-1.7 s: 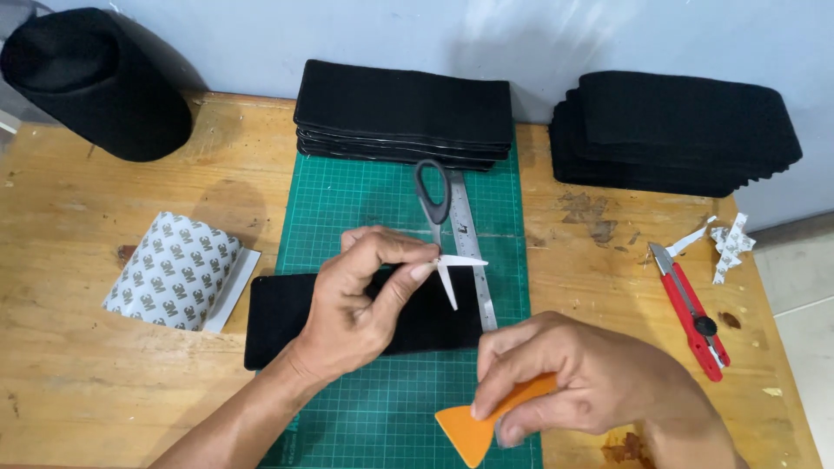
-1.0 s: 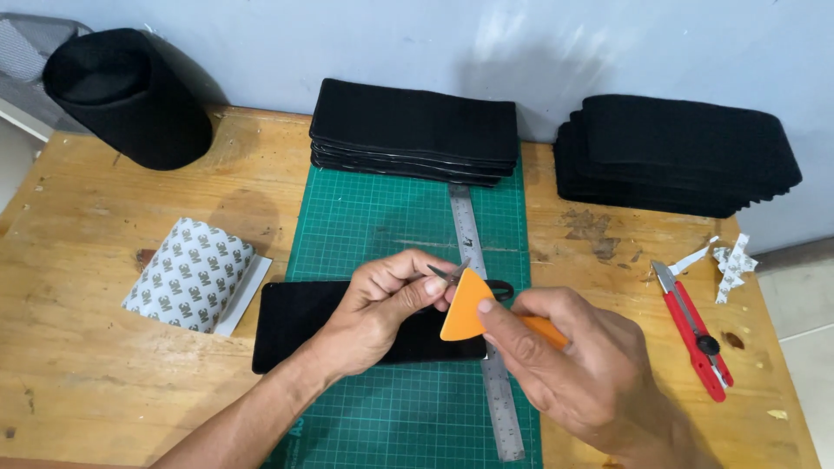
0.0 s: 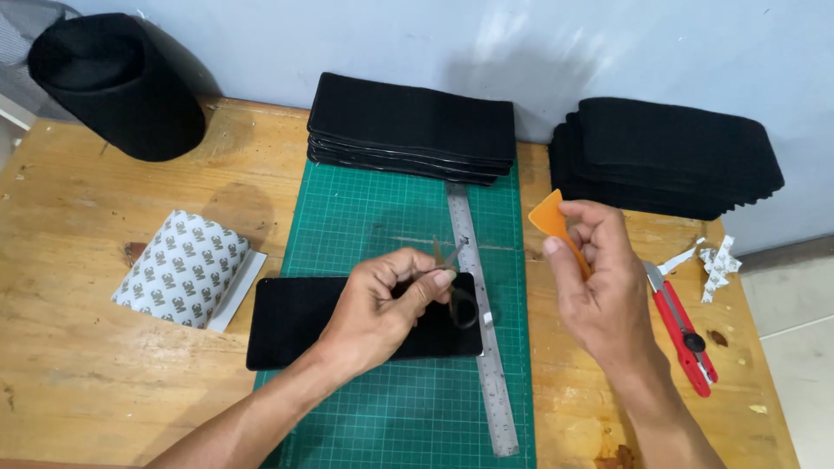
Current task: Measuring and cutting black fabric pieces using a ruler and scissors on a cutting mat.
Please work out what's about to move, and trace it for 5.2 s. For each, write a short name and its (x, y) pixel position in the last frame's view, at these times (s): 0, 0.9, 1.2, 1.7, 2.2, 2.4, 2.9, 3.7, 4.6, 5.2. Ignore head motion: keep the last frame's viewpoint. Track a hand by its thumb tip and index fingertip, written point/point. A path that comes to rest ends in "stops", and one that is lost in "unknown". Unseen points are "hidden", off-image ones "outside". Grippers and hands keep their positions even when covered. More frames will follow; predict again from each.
black-handled scissors: (451, 280) (452, 279) (451, 280) (439, 266) (440, 272) (443, 273) (475, 247) (514, 244) (517, 261) (493, 276)
orange plastic scraper: (560, 232) (531, 268) (533, 268) (568, 233) (527, 252) (528, 272) stops
black rectangular fabric piece: (365, 320) (365, 320) (365, 320) (365, 320) (365, 320) (365, 320) (365, 320) (390, 337) (382, 328) (389, 332)
left hand: (449, 273)/(451, 283) (456, 292)/(460, 277) (455, 292)/(458, 277) (440, 275)/(438, 263) (430, 251)/(430, 272) (428, 254)/(431, 272) (429, 265)/(436, 234) (447, 272)/(426, 268) (431, 267)/(413, 246) (429, 248)/(375, 243)
right hand: (556, 245)/(568, 208) (477, 296)/(494, 273) (483, 293)/(497, 275) (539, 255)/(538, 251) (500, 276)/(519, 263) (445, 306)/(473, 294) (469, 298)/(514, 247) (494, 275)/(524, 233) (486, 294)/(494, 265) (489, 309)/(475, 315)

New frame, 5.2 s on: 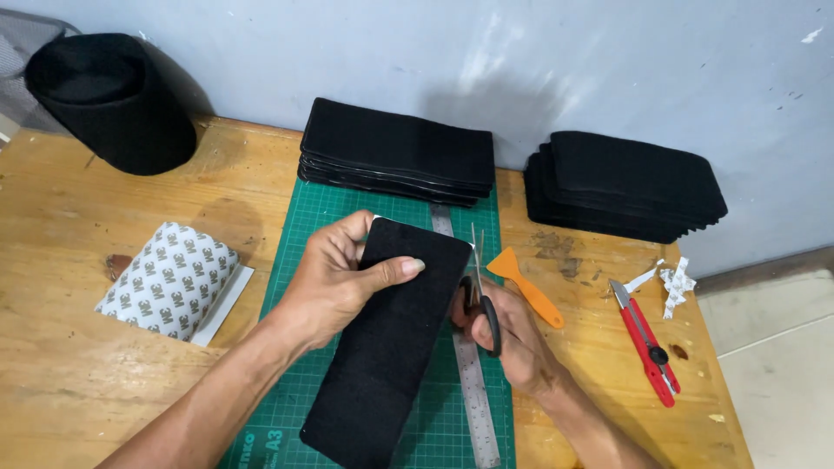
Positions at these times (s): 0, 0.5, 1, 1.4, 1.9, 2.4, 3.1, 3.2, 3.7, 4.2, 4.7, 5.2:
black-handled scissors: (480, 289) (478, 287) (476, 286) (474, 287) (471, 289) (471, 289) (483, 300) (484, 300) (484, 302) (497, 290) (489, 304) (486, 306)
black rectangular fabric piece: (387, 339) (395, 341) (389, 340) (383, 339) (374, 337) (363, 334) (355, 338) stops
left hand: (419, 264)/(369, 259) (423, 268)/(386, 263) (421, 269)/(378, 263) (417, 264)/(350, 257) (413, 266)/(355, 257) (404, 265)/(375, 254) (404, 270)/(376, 257) (404, 271)/(377, 259) (404, 272)/(376, 259) (404, 272)/(380, 260) stops
right hand: (477, 319)/(462, 327) (475, 319)/(452, 319) (473, 318)/(465, 330) (470, 319)/(470, 335) (470, 321)/(464, 340) (476, 318)/(484, 341) (484, 315)/(506, 343) (488, 319)/(510, 344) (487, 321)/(510, 343) (506, 316)/(520, 334) (494, 327)/(501, 339) (489, 326)/(513, 342)

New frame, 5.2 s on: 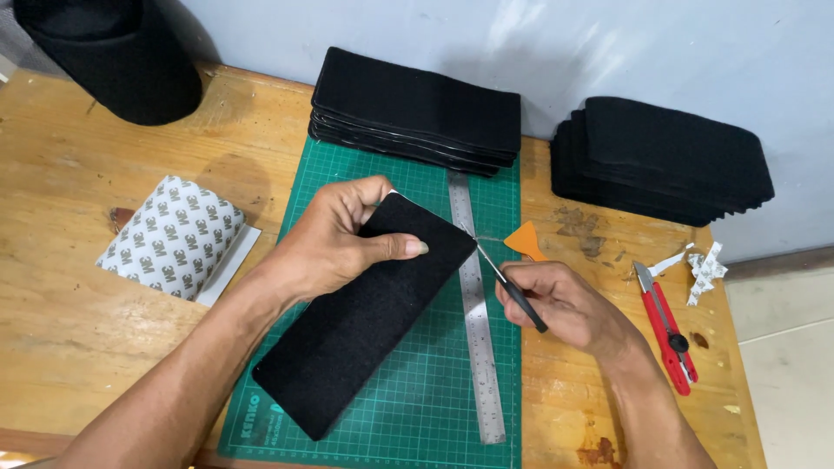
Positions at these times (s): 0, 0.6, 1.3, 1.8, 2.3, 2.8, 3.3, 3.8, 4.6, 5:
black-handled scissors: (504, 283) (513, 256) (473, 262) (468, 267) (466, 283) (472, 272) (477, 274) (476, 276) (488, 284) (487, 284)
black rectangular fabric piece: (364, 314) (360, 331) (354, 349) stops
left hand: (424, 247)/(396, 233) (431, 262)/(422, 247) (429, 253)/(435, 202) (435, 273)/(438, 215) (440, 281)/(446, 233) (429, 257)/(428, 228) (432, 274)/(443, 253) (439, 279)/(441, 256) (432, 287)/(445, 267) (437, 287)/(446, 270)
right hand: (506, 303)/(531, 322) (507, 291)/(535, 294) (476, 284)/(513, 255) (469, 292)/(505, 256) (470, 321)/(507, 258) (476, 298)/(517, 247) (486, 270)/(532, 264) (480, 273)/(530, 268) (473, 270)/(536, 267) (474, 267)/(536, 265)

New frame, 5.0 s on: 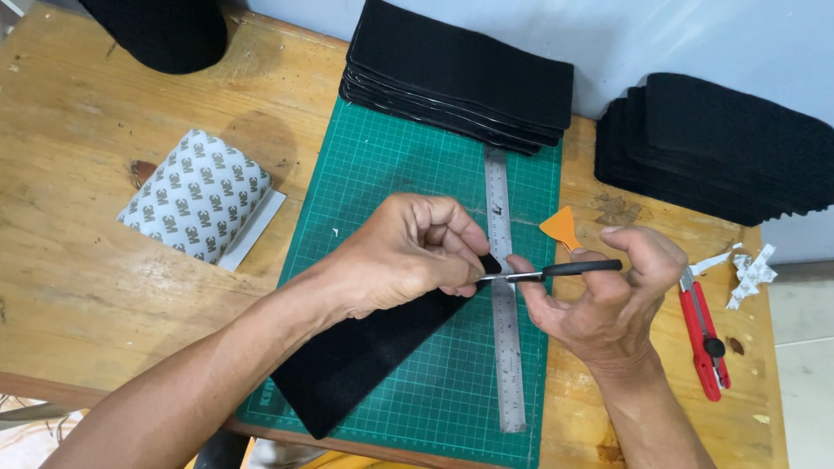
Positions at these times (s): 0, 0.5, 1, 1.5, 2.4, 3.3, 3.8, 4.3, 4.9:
black-handled scissors: (528, 275) (525, 274) (525, 274) (528, 275) (523, 269) (519, 241) (503, 251) (500, 254) (517, 237)
left hand: (473, 275)/(484, 256) (471, 271)/(486, 254) (476, 275)/(486, 258) (476, 276)/(487, 258) (476, 269)/(488, 254) (483, 237)/(483, 201) (473, 240)/(472, 225) (452, 235)/(461, 238) (461, 198)/(448, 180)
right hand: (512, 256)/(587, 260) (511, 255)/(588, 262) (510, 256)/(585, 261) (513, 256)/(589, 260) (516, 256)/(588, 254) (513, 270)/(570, 228) (504, 279)/(558, 240) (506, 281)/(555, 244) (513, 271)/(572, 227)

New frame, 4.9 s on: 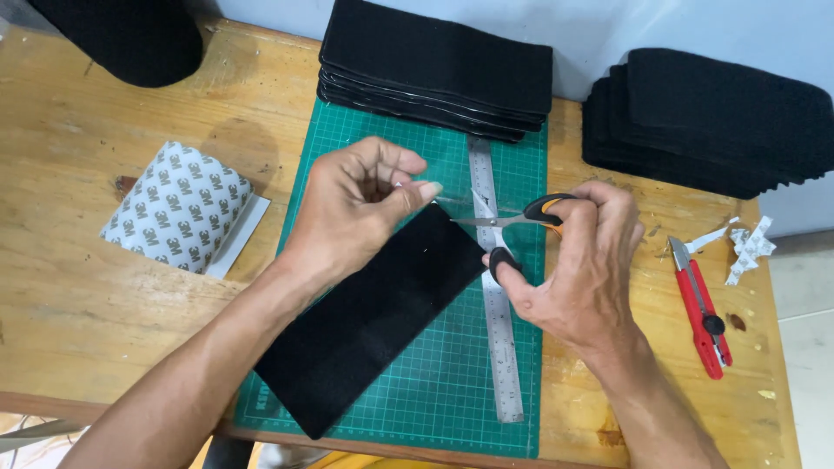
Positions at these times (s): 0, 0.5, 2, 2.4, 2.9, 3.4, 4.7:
black-handled scissors: (500, 225) (508, 220) (524, 268) (537, 254) (502, 217) (514, 218) (659, 184)
black rectangular fabric piece: (371, 319) (371, 319) (371, 319) (373, 326) (368, 330) (410, 339) (485, 142)
left hand: (438, 191)/(424, 173) (415, 161)/(417, 180) (453, 229)/(477, 204) (450, 255)/(425, 197) (428, 261)/(422, 214) (446, 230)/(447, 209) (279, 161)/(431, 101)
right hand: (499, 260)/(553, 212) (501, 255)/(562, 212) (570, 304)/(507, 322) (582, 291)/(502, 300) (492, 255)/(526, 217) (502, 258)/(529, 215) (599, 207)/(654, 193)

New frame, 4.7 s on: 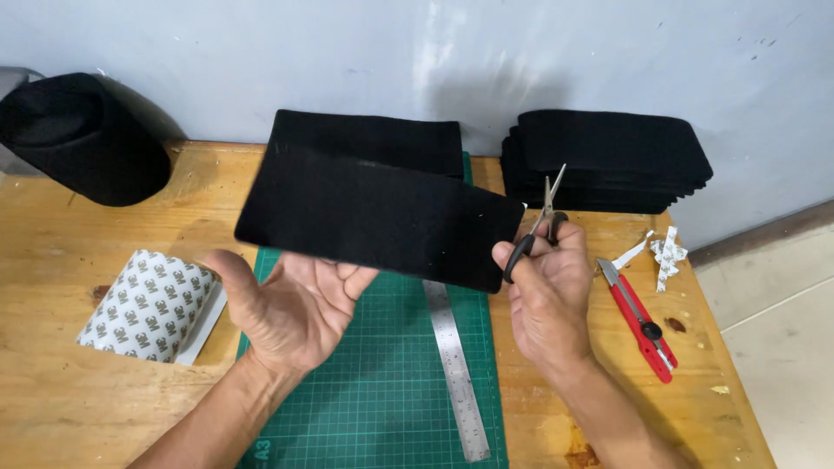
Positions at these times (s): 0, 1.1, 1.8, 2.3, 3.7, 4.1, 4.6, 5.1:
black-handled scissors: (543, 221) (462, 251) (478, 250) (469, 247) stops
black rectangular fabric piece: (380, 215) (338, 216) (356, 167) (340, 160) (353, 178) (355, 177) (345, 162) (337, 153)
left hand: (208, 259)/(333, 192) (428, 240)/(407, 210) (461, 209)/(425, 214) (460, 209)/(433, 222) (467, 212)/(438, 220) (465, 212)/(432, 211) (458, 210)/(416, 207) (455, 209)/(422, 201)
right hand: (502, 248)/(543, 229) (440, 287)/(462, 255) (467, 267)/(452, 276) (462, 270)/(445, 280) (465, 271)/(444, 279) (465, 273)/(451, 286) (468, 274)/(457, 294) (466, 275)/(463, 294)

